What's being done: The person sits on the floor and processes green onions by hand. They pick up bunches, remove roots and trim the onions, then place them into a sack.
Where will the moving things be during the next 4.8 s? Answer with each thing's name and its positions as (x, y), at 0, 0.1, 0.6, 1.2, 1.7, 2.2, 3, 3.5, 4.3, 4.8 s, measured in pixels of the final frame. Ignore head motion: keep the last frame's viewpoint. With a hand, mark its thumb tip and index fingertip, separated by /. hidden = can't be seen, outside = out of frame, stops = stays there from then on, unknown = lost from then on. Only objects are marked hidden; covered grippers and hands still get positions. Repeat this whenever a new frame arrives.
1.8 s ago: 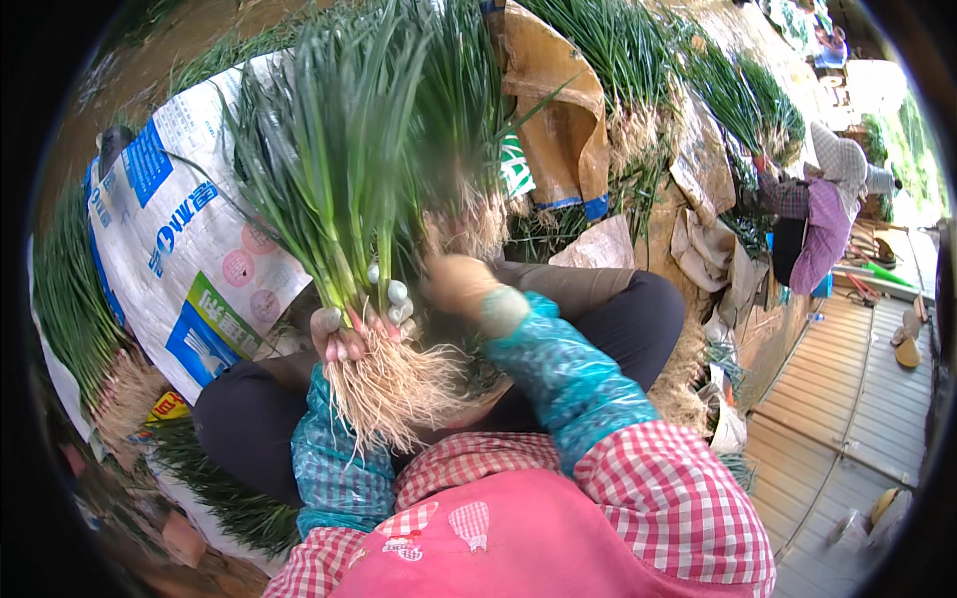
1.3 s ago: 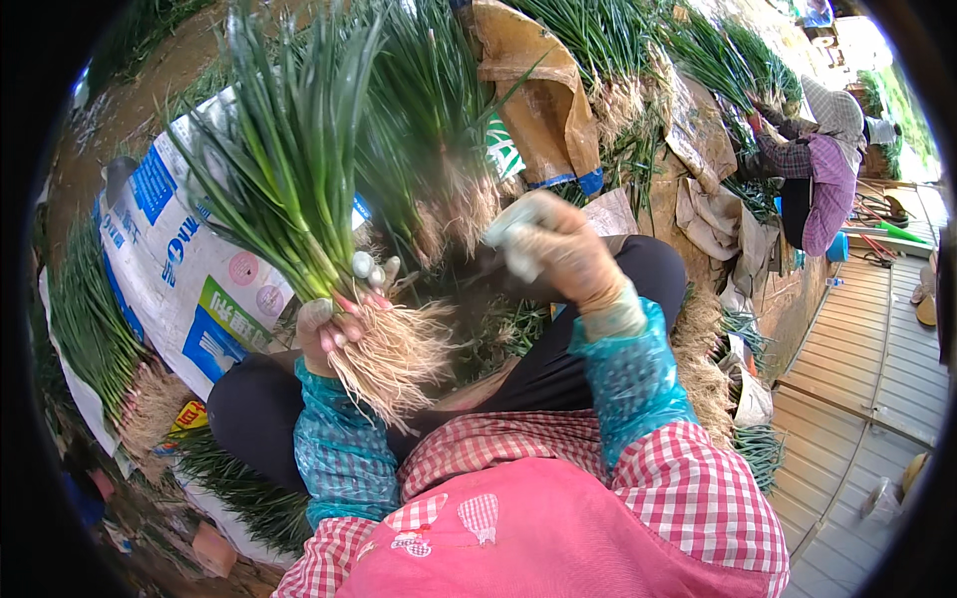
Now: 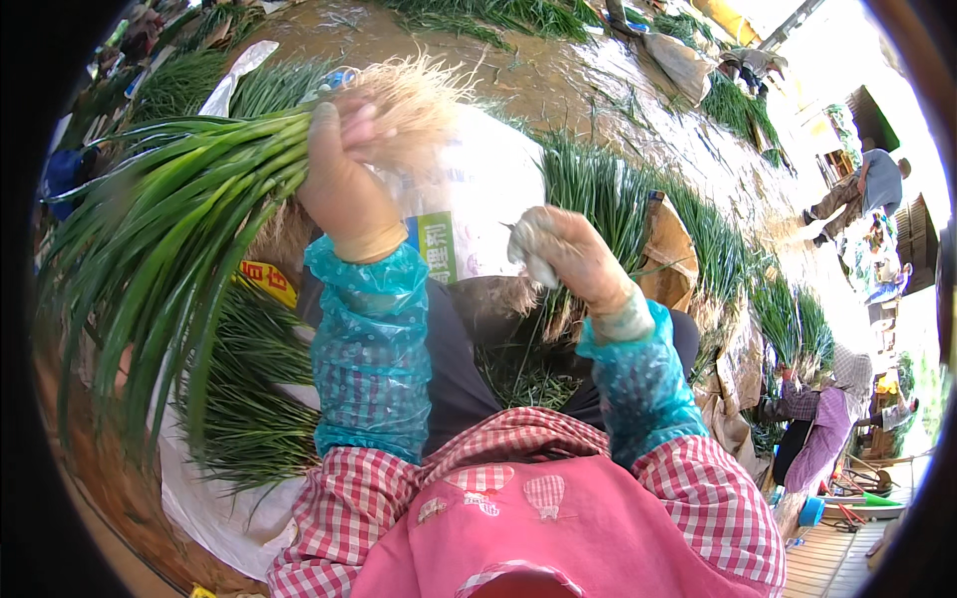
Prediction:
thick bunch of green onions with pale roots: (232, 172) (225, 167) (246, 143) (145, 286) (222, 449) (273, 447) (263, 429) hidden hidden hidden
left hand: (323, 111)/(351, 97) (320, 105)/(350, 90) (387, 118)/(369, 94) (193, 282)/(196, 247) (269, 477)/(281, 474) (303, 470)/(313, 476) (323, 376)/(322, 381) (331, 315)/(335, 315) (537, 323)/(534, 316) (562, 320)/(560, 323)
right hand: (522, 228)/(516, 252) (531, 272)/(535, 288) (585, 222)/(576, 229) (592, 282)/(587, 275) (576, 362)/(569, 349) (564, 369)/(559, 368) (570, 384)/(568, 386) (539, 364)/(543, 359) (545, 320)/(543, 320) (568, 301)/(566, 305)

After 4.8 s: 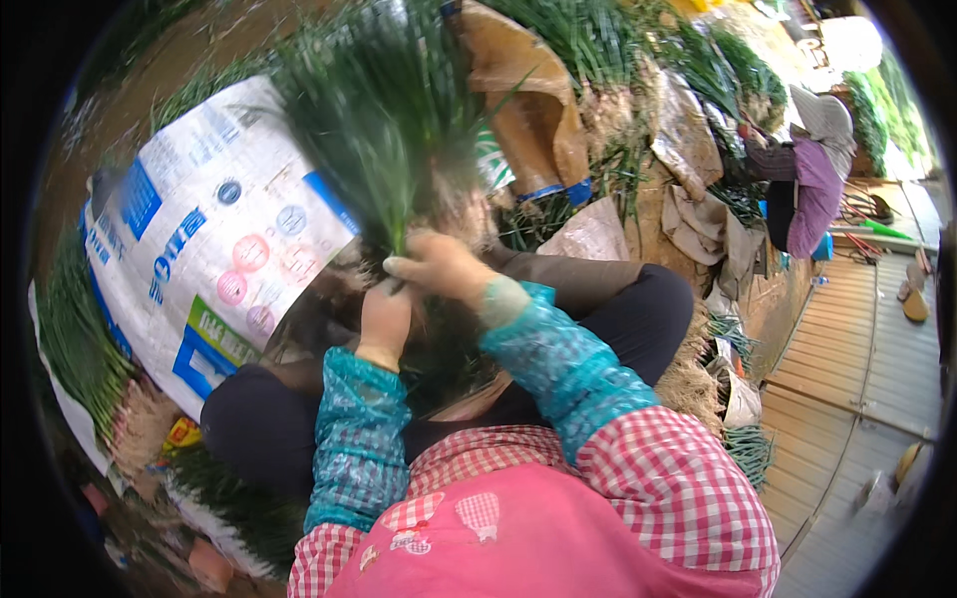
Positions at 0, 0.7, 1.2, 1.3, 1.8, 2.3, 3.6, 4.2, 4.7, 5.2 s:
white sack with blue and green print: (217, 239) (217, 239) (217, 239) (217, 239) (217, 239) (217, 239) (169, 161) (559, 56) (650, 328) (612, 222)
large loose bundle of green onions: (392, 135) (392, 135) (392, 135) (391, 140) (379, 137) (381, 128) (343, 122) (325, 132) stops
left hand: (414, 277)/(418, 273) (419, 286)/(407, 279) (392, 254)/(374, 249) (394, 243)/(359, 240) (392, 217)/(374, 226) (385, 181)/(379, 174) (87, 186)/(79, 170) (372, 245)/(363, 230) (302, 199)/(272, 195) (320, 196)/(283, 197)
right hand: (400, 255)/(407, 252) (488, 159)/(486, 156) (501, 148)/(508, 144) (476, 139)/(483, 136) (414, 176)/(417, 179) (394, 145)/(403, 159) (385, 127)/(399, 137) (686, 94)/(674, 68) (663, 366)/(675, 366) (337, 207)/(350, 209)

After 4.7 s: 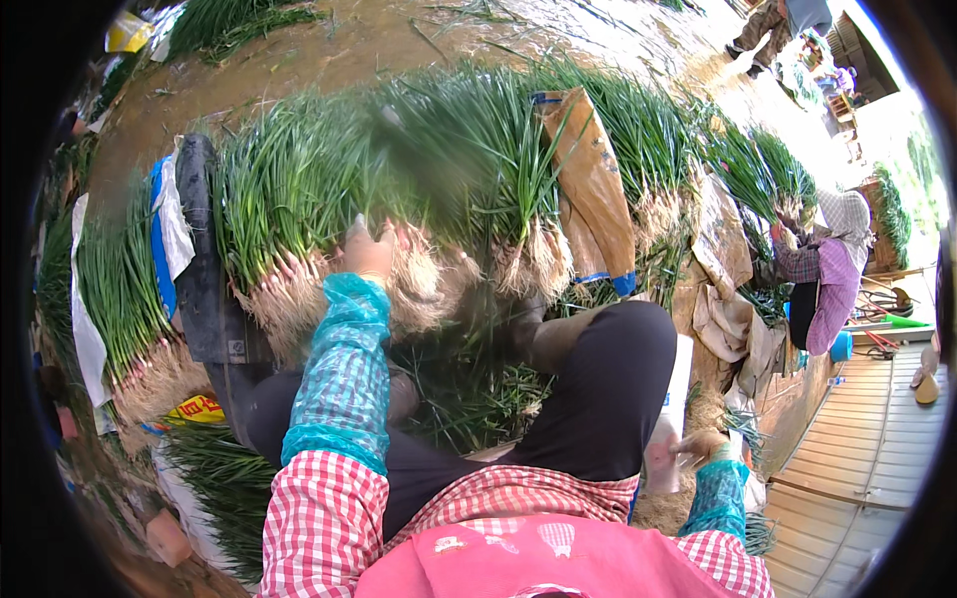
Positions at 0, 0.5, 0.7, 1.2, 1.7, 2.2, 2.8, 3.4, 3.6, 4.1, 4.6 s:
white sack with blue and green print: (668, 411) (655, 325) stops
fan-shaped bunch of green onions: hidden hidden (394, 191) (356, 221) (353, 247) (401, 264) (430, 278) (461, 262) (427, 260) (388, 271) (398, 254)
left hand: (388, 232)/(359, 220) (403, 235)/(366, 225) (415, 226)/(410, 222) (366, 278)/(366, 270) (359, 299)/(373, 299) (433, 330)/(444, 323) (436, 338)/(448, 350) (446, 353)/(471, 348) (428, 338)/(448, 328) (426, 312)/(440, 304) (433, 290)/(447, 290)
right hand: (677, 443)/(687, 446) (421, 248)/(427, 253) (427, 249)/(439, 230) (509, 267)/(511, 262) (431, 275)/(433, 276) (454, 325)/(458, 320) (429, 342)/(442, 330) (445, 335)/(442, 324) (455, 343)/(467, 343) (460, 335)/(441, 359) (510, 292)/(514, 286)

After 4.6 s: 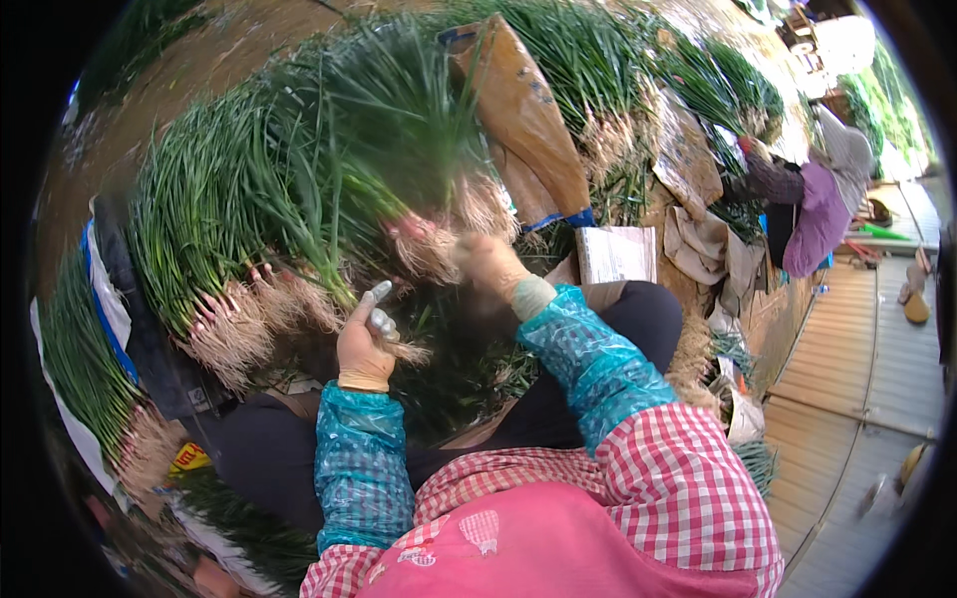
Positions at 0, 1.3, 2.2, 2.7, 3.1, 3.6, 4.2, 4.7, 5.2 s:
fan-shaped bunch of green onions: (318, 254) (340, 263) (323, 263) (316, 270) (325, 271) (350, 284) (323, 283) (338, 277) (323, 267)
left hand: (364, 285)/(381, 278) (362, 305)/(386, 304) (353, 301)/(369, 303) (390, 316)/(391, 301) (383, 306)/(384, 305) (390, 307)/(394, 312) (356, 313)/(372, 303) (373, 316)/(389, 315) (378, 297)/(388, 289)
right hand: (453, 261)/(458, 252) (365, 258)/(357, 279) (334, 255)/(333, 263) (413, 262)/(401, 277) (385, 280)/(386, 276) (446, 256)/(430, 268) (605, 186)/(595, 183) (363, 276)/(359, 283) (414, 251)/(422, 241)

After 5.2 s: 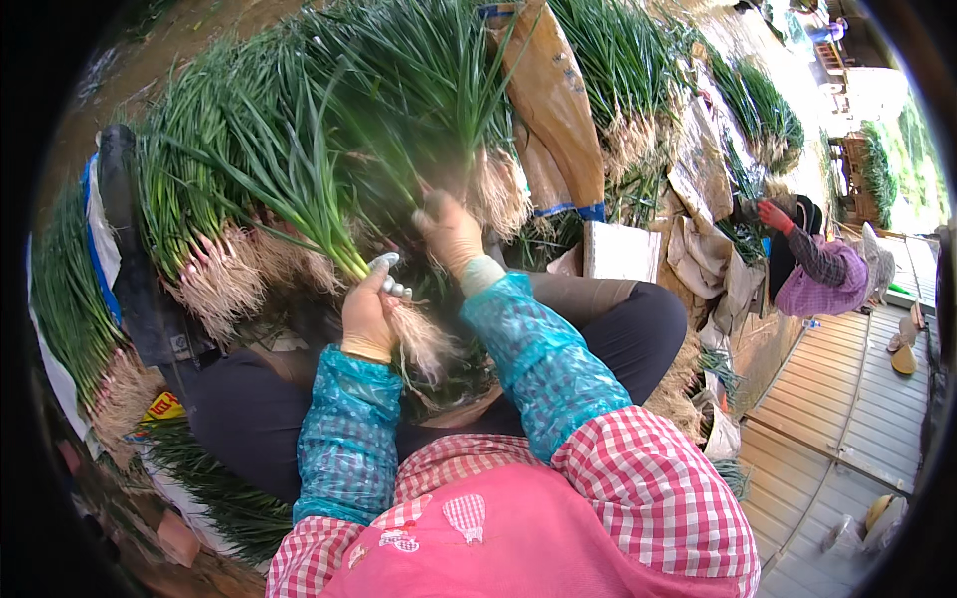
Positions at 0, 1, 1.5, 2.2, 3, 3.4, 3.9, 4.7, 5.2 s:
fan-shaped bunch of green onions: (326, 224) (317, 232) (347, 202) (364, 189) (337, 182) (341, 191) (340, 205) (322, 196) (326, 192)
left hand: (379, 262)/(390, 256) (361, 265)/(381, 268) (386, 255)/(397, 252) (411, 236)/(414, 234) (394, 224)/(395, 219) (385, 227)/(394, 229) (391, 249)/(386, 255) (377, 236)/(384, 211) (382, 242)/(390, 226)
right hand: (421, 220)/(430, 212) (419, 212)/(407, 224) (428, 299)/(408, 276) (423, 263)/(422, 243) (441, 188)/(450, 185) (427, 204)/(425, 232) (389, 211)/(403, 214) (492, 196)/(501, 180) (477, 207)/(464, 197)

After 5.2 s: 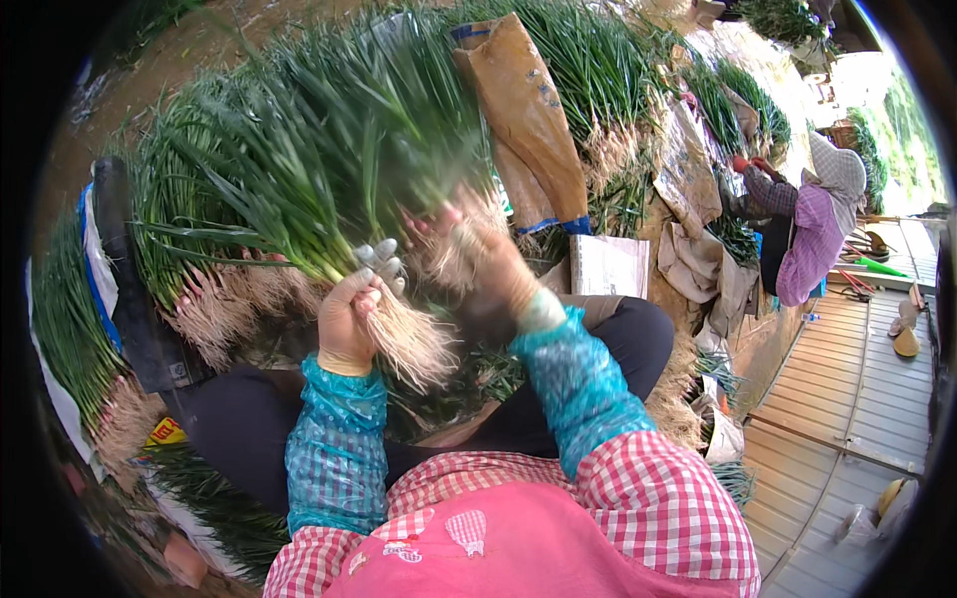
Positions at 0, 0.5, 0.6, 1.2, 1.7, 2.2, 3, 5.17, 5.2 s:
fan-shaped bunch of green onions: (304, 224) (328, 232) (327, 235) (332, 238) (340, 237) (349, 225) (329, 237) stops
left hand: (360, 271)/(368, 255) (378, 292)/(379, 289) (381, 295)/(382, 291) (365, 285)/(373, 302) (366, 290)/(379, 294) (367, 294)/(375, 302) (345, 304)/(359, 312) (373, 287)/(389, 284) (368, 288)/(385, 287)
right hand: (451, 231)/(439, 221) (399, 278)/(403, 292) (389, 242)/(386, 255) (418, 214)/(404, 230) (389, 242)/(382, 259) (385, 262)/(380, 270) (355, 287)/(370, 286) (431, 307)/(423, 292) (426, 297)/(418, 282)

